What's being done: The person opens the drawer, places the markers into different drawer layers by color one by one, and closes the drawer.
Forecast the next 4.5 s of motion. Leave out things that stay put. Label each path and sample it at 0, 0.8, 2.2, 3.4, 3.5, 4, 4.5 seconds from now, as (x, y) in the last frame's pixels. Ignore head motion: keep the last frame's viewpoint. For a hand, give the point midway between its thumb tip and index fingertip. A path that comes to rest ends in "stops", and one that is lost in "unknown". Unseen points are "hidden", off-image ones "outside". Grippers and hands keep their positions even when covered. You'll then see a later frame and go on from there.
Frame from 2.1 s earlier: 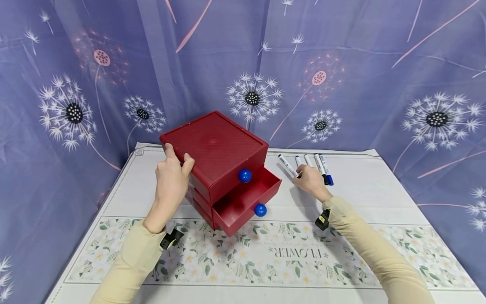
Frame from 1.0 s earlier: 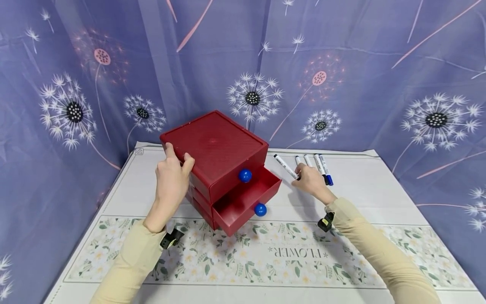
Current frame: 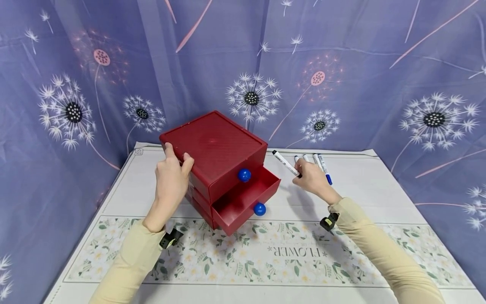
white marker with black cap: (287, 164) (286, 165) (274, 174) (249, 202) (242, 197) hidden hidden
right hand: (300, 176) (299, 173) (289, 171) (272, 187) (271, 188) (276, 178) (287, 167)

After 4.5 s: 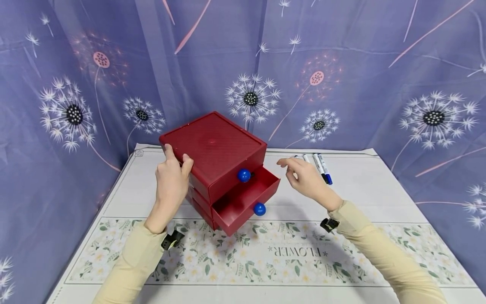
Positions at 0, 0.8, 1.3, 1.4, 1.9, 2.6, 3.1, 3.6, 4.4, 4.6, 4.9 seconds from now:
white marker with black cap: (320, 167) (320, 167) (320, 167) (320, 167) (318, 165) (317, 165) (318, 163) (316, 162) (311, 161) (310, 159) (307, 159)
right hand: (286, 167) (309, 162) (322, 169) (323, 170) (324, 176) (324, 179) (324, 178) (321, 177) (317, 175) stops

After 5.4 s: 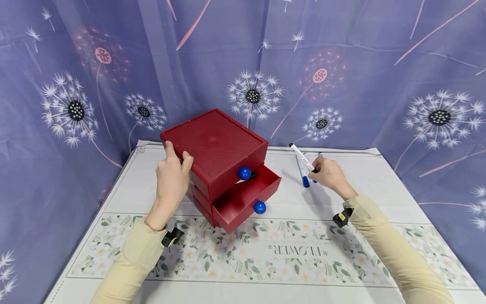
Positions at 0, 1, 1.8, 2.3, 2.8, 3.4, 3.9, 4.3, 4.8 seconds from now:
white marker with black cap: (303, 158) (295, 161) (289, 170) (282, 174) (269, 178) (261, 190) (253, 197) (234, 188) (234, 188)
right hand: (315, 172) (308, 172) (302, 174) (295, 174) (286, 172) (281, 176) (275, 180) (273, 182) (274, 185)

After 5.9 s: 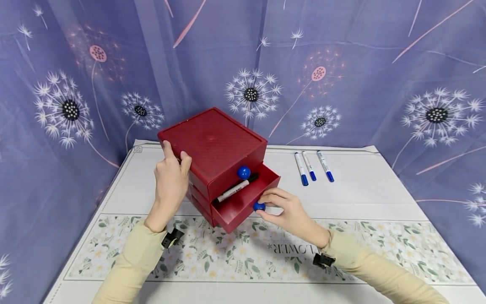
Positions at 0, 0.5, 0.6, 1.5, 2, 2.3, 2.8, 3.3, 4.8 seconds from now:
red drawer with blue knob: (246, 198) (246, 197) (245, 196) (242, 194) (239, 195) (239, 194) stops
right hand: (261, 209) (258, 209) (257, 209) (250, 201) (246, 197) (244, 195) (241, 191) (240, 191) (242, 199)

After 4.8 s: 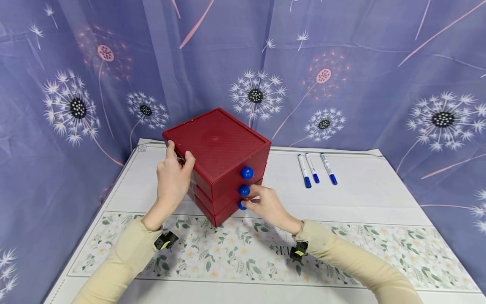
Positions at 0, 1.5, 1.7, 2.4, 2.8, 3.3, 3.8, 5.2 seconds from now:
red drawer with blue knob: (238, 205) (241, 207) (241, 207) (243, 209) (244, 210) stops
right hand: (245, 200) (247, 210) (249, 211) (253, 215) (256, 218) (258, 221) (264, 212) (305, 171)

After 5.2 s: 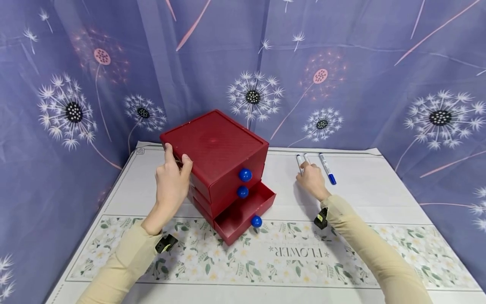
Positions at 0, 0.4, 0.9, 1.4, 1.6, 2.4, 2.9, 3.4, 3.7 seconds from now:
white marker with blue cap: (301, 165) (301, 165) (300, 165) (300, 164) (300, 165) (292, 167) (290, 170) (287, 173) (285, 176)
right hand: (303, 172) (306, 173) (307, 177) (307, 174) (306, 173) (302, 176) (299, 180) (297, 182) (295, 184)

